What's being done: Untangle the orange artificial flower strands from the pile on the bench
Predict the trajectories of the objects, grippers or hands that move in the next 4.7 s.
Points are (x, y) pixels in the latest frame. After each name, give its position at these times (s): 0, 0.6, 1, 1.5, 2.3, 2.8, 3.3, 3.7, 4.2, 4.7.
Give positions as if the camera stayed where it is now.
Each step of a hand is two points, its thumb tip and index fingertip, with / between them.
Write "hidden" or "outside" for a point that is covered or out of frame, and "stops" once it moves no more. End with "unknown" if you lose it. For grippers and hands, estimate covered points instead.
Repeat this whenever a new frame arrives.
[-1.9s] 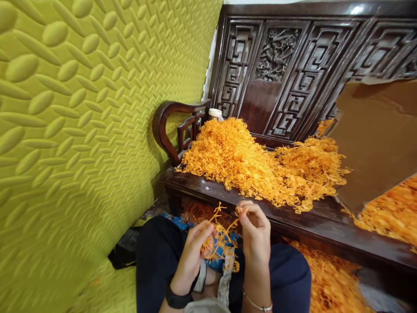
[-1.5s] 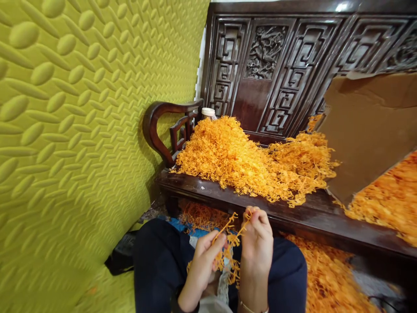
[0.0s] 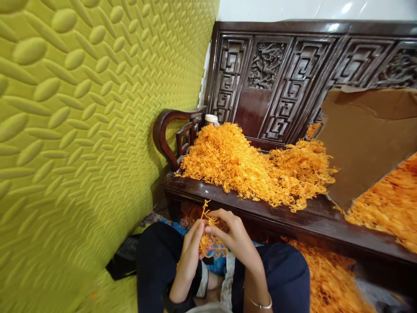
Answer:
tangled bunch of orange flower strands: (210, 237) (234, 262) (218, 253) (208, 238) (222, 252) (227, 270) (217, 234) (218, 239) (220, 236) (228, 245)
left hand: (203, 224)/(205, 223) (234, 245)/(233, 268) (210, 231)/(215, 242) (201, 225)/(206, 220) (225, 235)/(225, 252) (221, 242)/(222, 262) (205, 222)/(220, 216) (217, 232)/(221, 215) (219, 226)/(221, 232) (231, 241)/(231, 250)
right hand: (208, 227)/(208, 219) (250, 215)/(252, 218) (386, 208)/(403, 221) (234, 201)/(232, 197) (230, 226)/(231, 230) (332, 206)/(346, 214) (256, 194)/(255, 190) (223, 235)/(218, 227) (245, 218)/(245, 220) (256, 218)/(259, 219)

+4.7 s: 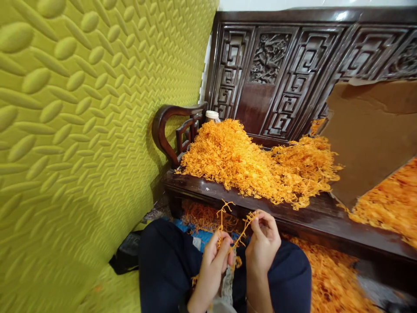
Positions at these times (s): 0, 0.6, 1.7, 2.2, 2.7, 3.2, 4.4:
tangled bunch of orange flower strands: (228, 242) (209, 234) (223, 232) (224, 232) (216, 230) (212, 224) (164, 272)
left hand: (231, 237)/(231, 246) (185, 211)/(204, 201) (217, 224)/(220, 226) (225, 236)/(222, 248) (194, 215)/(205, 208) (202, 228)/(220, 227) (131, 273)/(158, 286)
right hand: (257, 215)/(260, 216) (269, 160)/(275, 154) (233, 217)/(233, 218) (242, 211)/(242, 211) (283, 153)/(287, 150) (237, 205)/(216, 233) (204, 236)/(205, 231)

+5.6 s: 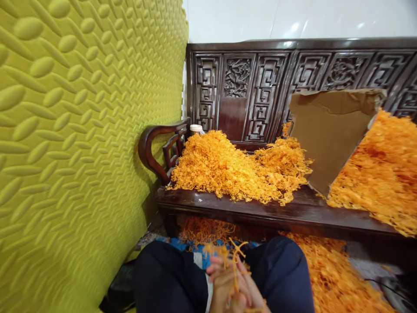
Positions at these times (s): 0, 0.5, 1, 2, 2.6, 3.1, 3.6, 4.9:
tangled bunch of orange flower strands: (228, 259) (218, 231) (197, 242) (213, 247) (228, 260) (261, 251) hidden hidden
left hand: (242, 300)/(247, 305) (189, 250)/(209, 253) (202, 280)/(223, 245) (223, 259)/(219, 250) (236, 267)/(227, 261) (244, 268)/(245, 255) unknown
right hand: (233, 253)/(215, 256) (216, 233)/(207, 250) (202, 272)/(204, 300) (238, 236)/(229, 224) (239, 218)/(243, 220) (281, 208)/(286, 209) unknown

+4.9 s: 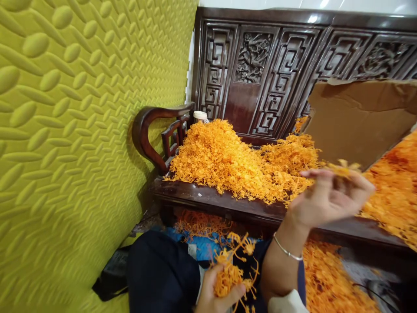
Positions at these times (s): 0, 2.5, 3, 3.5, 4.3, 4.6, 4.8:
tangled bunch of orange flower strands: hidden hidden (211, 259) (211, 252) (242, 292) (207, 284) (201, 262)

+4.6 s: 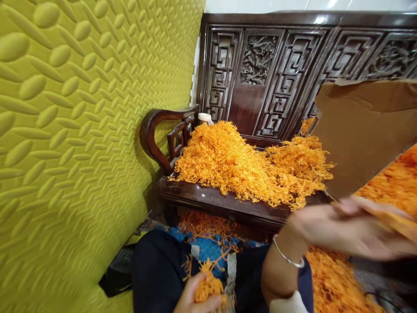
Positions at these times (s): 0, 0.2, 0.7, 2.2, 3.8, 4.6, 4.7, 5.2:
tangled bunch of orange flower strands: (208, 283) (203, 261) (209, 242) (206, 285) (184, 283) (211, 246) (212, 249) (234, 291)
left hand: (222, 291)/(219, 282) (211, 271)/(203, 255) (218, 248)/(210, 237) (208, 279)/(203, 265) (192, 278)/(184, 271) (221, 249)/(216, 238) (223, 253)/(217, 241) (250, 312)/(237, 276)

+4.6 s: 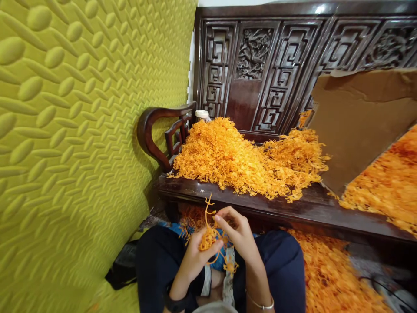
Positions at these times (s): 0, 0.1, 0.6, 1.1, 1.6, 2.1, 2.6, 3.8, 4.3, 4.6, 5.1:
tangled bunch of orange flower strands: (210, 237) (211, 240) (231, 277) (219, 253) (210, 236) (220, 239) hidden (216, 262) (203, 289) (201, 275) (197, 255)
left hand: (219, 240)/(215, 230) (222, 244)/(216, 233) (246, 294)/(235, 264) unknown
right hand: (217, 219)/(215, 219) (220, 218)/(219, 220) (259, 226)/(262, 226) (240, 167)/(242, 159) (227, 223)/(220, 221) (237, 221)/(238, 226) unknown

